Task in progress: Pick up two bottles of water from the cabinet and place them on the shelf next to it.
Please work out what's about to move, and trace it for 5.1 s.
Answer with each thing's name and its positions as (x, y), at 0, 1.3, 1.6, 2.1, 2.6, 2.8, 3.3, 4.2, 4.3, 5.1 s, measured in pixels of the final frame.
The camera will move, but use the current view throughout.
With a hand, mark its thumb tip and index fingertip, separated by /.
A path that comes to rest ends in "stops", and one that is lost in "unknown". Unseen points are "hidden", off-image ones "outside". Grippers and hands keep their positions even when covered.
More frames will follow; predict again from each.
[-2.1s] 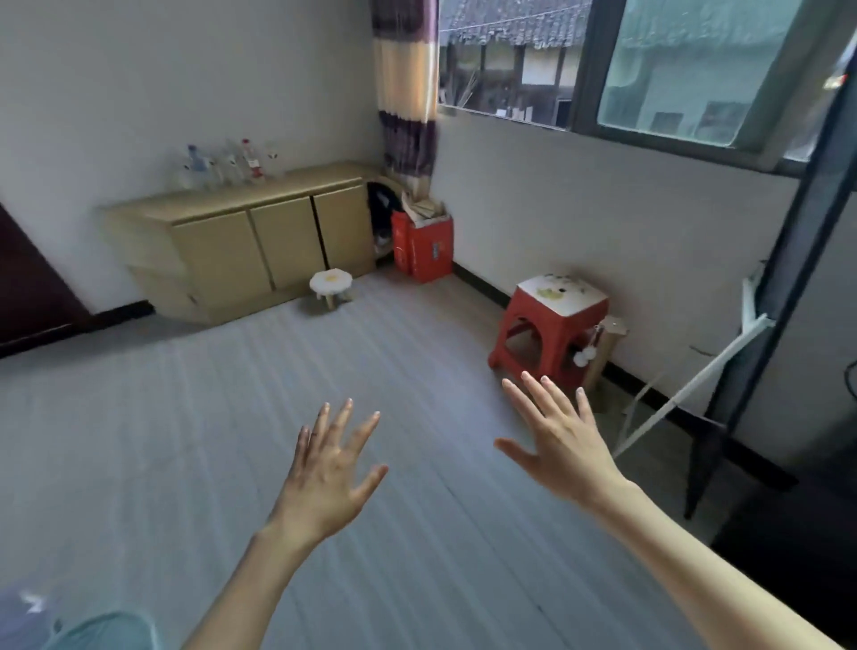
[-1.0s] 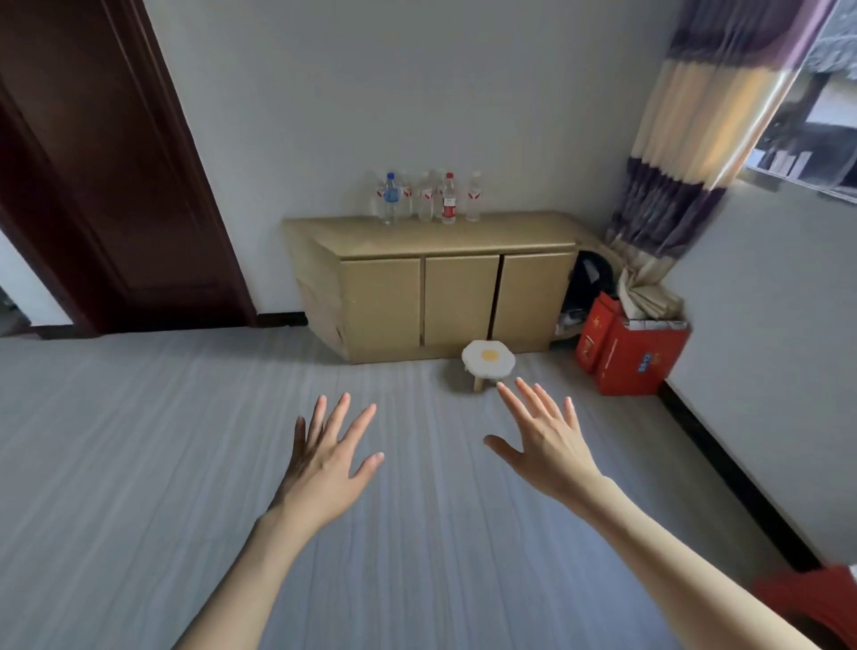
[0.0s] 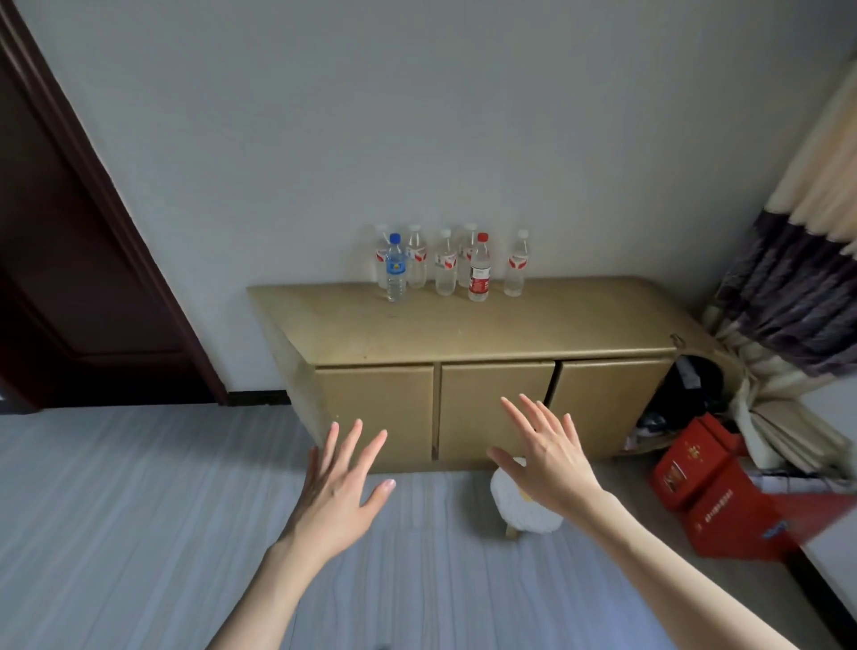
white-capped water bottle with red and white label: (446, 264) (446, 264) (449, 265) (444, 269) (446, 307) (459, 318) (543, 443) hidden hidden hidden
white-capped water bottle with red and white label: (517, 265) (517, 265) (517, 264) (514, 267) (514, 318) (526, 349) (589, 590) hidden hidden hidden
left hand: (389, 481)/(382, 424) (454, 240)/(453, 223) (450, 241)/(453, 229) (449, 251)/(449, 246) (453, 267)/(458, 261) (473, 280)/(478, 268) (566, 410)/(584, 402) unknown
right hand: (490, 444)/(504, 390) (515, 236)/(524, 223) (517, 242)/(521, 234) (510, 250)/(516, 246) (518, 281)/(529, 280) (534, 311)/(545, 307) (618, 550)/(647, 561) unknown

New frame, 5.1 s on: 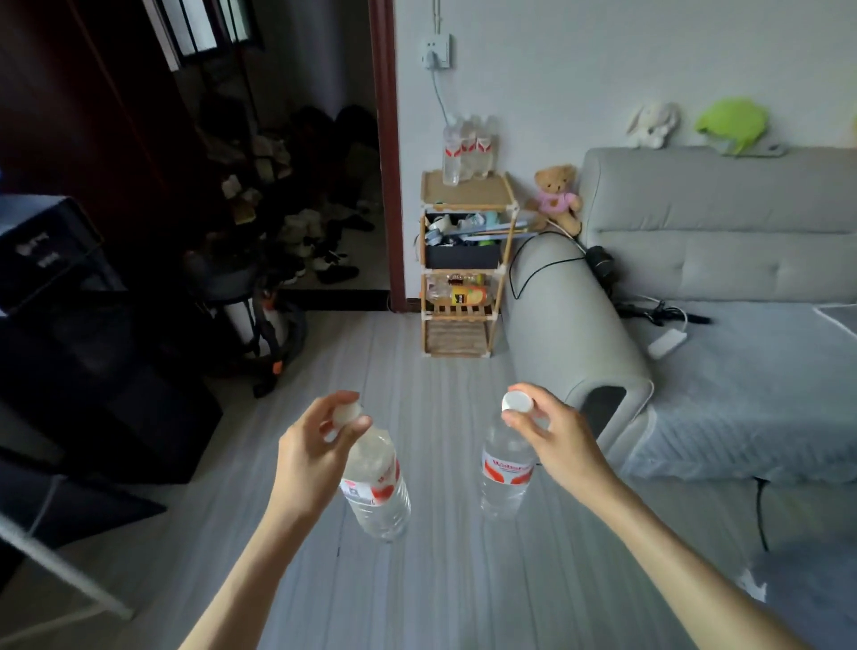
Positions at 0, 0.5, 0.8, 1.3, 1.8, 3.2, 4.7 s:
white-capped water bottle with red and white label: (374, 477) (402, 269) (424, 226) (457, 171) (466, 145) (478, 143) (470, 145)
white-capped water bottle with red and white label: (508, 461) (485, 276) (494, 237) (507, 183) (502, 156) (494, 151) (488, 152)
left hand: (375, 419)/(365, 401) (410, 224)/(406, 218) (429, 193)/(429, 184) (458, 142)/(457, 135) (472, 121)/(471, 115) (483, 121)/(483, 116) (473, 122)/(476, 117)
right hand: (503, 412)/(504, 394) (487, 234)/(488, 227) (496, 194)/(499, 188) (507, 147)/(507, 145) (502, 124)/(504, 122) (493, 124)/(496, 120) (487, 124)/(486, 119)

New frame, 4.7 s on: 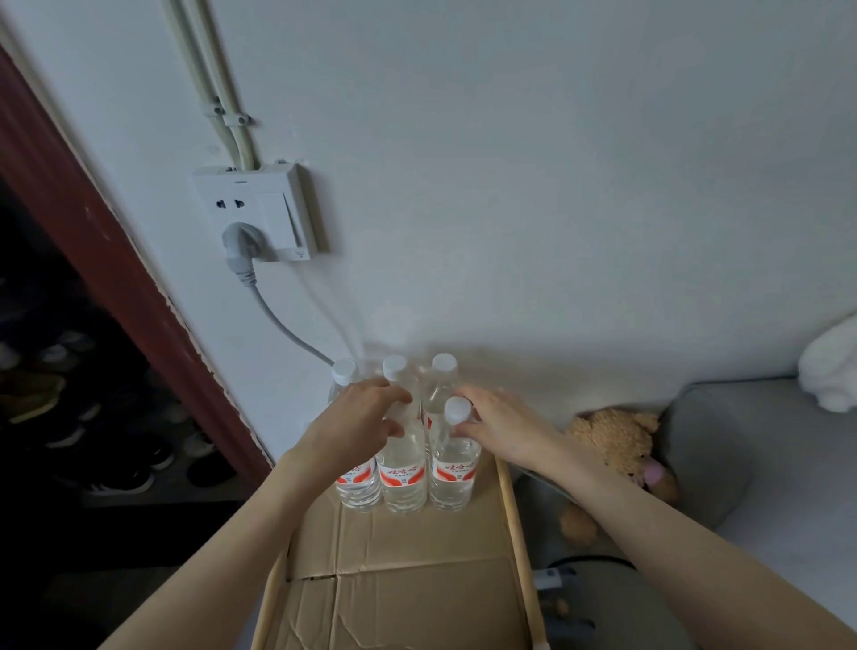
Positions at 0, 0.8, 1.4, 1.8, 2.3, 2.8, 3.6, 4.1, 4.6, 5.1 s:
left hand: (401, 420)/(412, 388) (398, 413)/(410, 382) (406, 456)/(407, 392) (90, 632)/(22, 517) unknown
right hand: (447, 428)/(442, 395) (440, 422)/(440, 384) (447, 425)/(443, 371) (197, 525)/(155, 405) unknown

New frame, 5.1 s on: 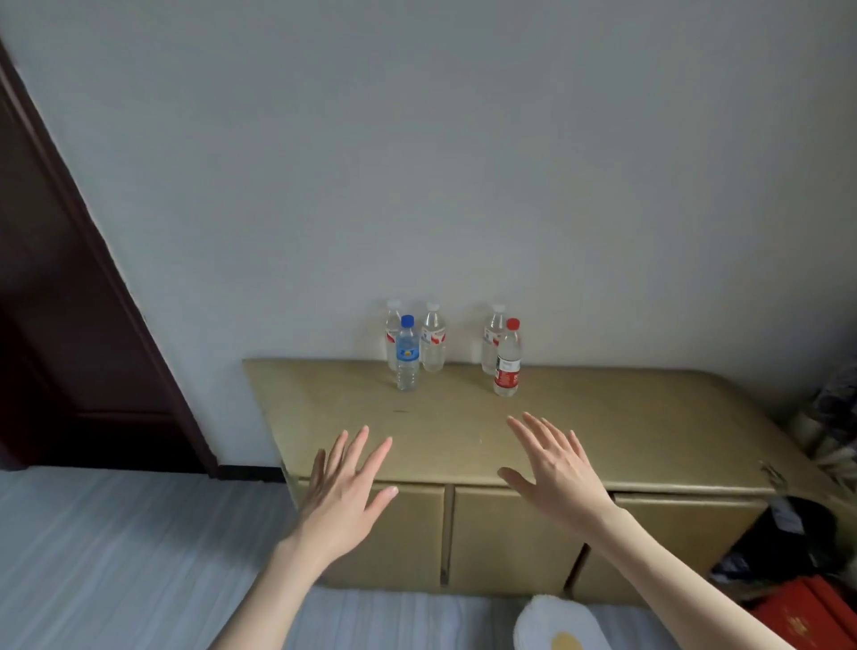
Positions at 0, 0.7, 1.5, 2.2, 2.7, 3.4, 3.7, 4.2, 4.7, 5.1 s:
white-capped water bottle with red and white label: (433, 338) (433, 338) (437, 340) (442, 316) (447, 324) outside hidden hidden hidden hidden
white-capped water bottle with red and white label: (493, 340) (493, 340) (492, 341) (478, 313) (505, 347) outside hidden hidden hidden hidden
left hand: (395, 480)/(388, 427) (424, 337)/(423, 331) (437, 310)/(439, 301) (441, 276)/(441, 268) (461, 274)/(463, 260) outside unknown
right hand: (498, 464)/(509, 409) (486, 338)/(490, 321) (494, 314)/(494, 306) (477, 280)/(484, 273) (504, 293)/(518, 292) outside unknown

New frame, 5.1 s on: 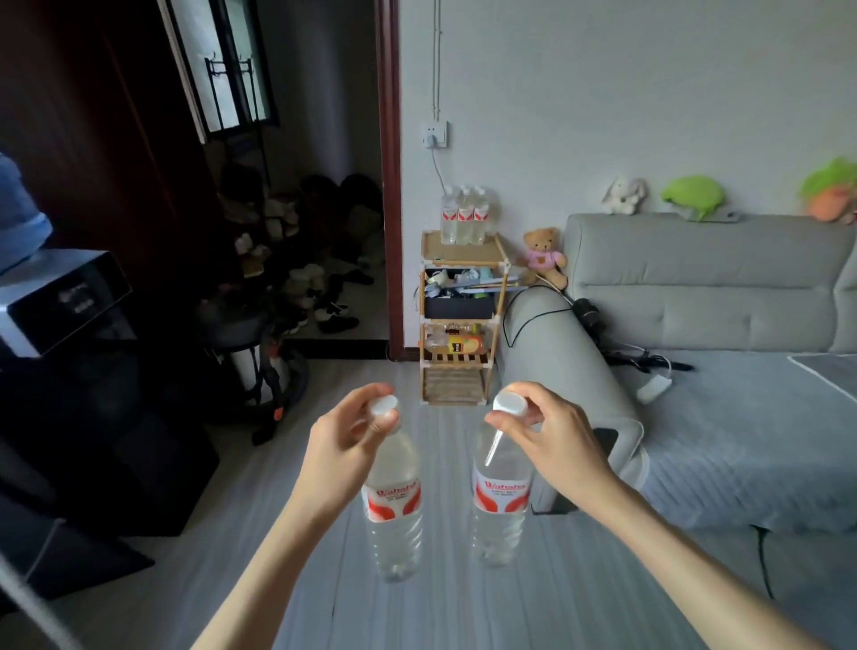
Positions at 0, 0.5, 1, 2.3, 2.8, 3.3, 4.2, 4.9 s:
white-capped water bottle with red and white label: (392, 496) (408, 278) (441, 224) (451, 197) stops
white-capped water bottle with red and white label: (501, 484) (458, 283) (476, 229) (464, 197) stops
left hand: (398, 409)/(400, 391) (422, 249)/(423, 240) (448, 214)/(447, 208) (456, 191)/(455, 189) (450, 195)/(455, 190) (455, 197)/(459, 192) (454, 200)/(453, 194) (456, 197)/(450, 190)
right hand: (486, 419)/(497, 402) (455, 259)/(464, 254) (473, 217)/(479, 214) (461, 196)/(465, 193) (468, 198)/(463, 191) (469, 198)/(463, 192) (467, 200)/(468, 195) (466, 199)/(471, 190)

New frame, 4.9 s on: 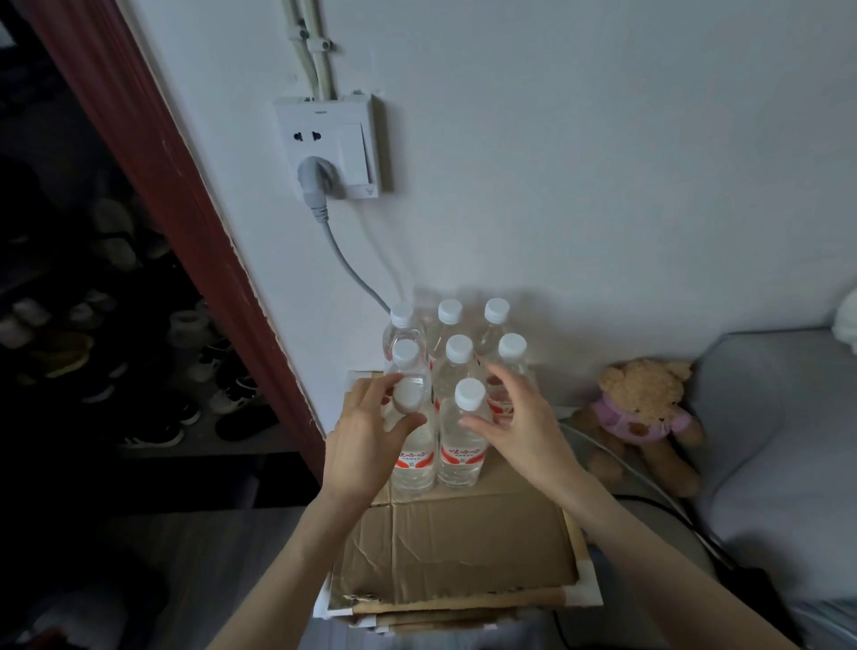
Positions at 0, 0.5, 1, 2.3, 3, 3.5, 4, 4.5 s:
left hand: (423, 410)/(402, 373) (424, 471)/(387, 428) (427, 465)/(393, 437) (399, 610)/(347, 551) unknown
right hand: (458, 420)/(476, 361) (447, 469)/(470, 427) (449, 465)/(471, 427) (456, 575)/(448, 510) unknown

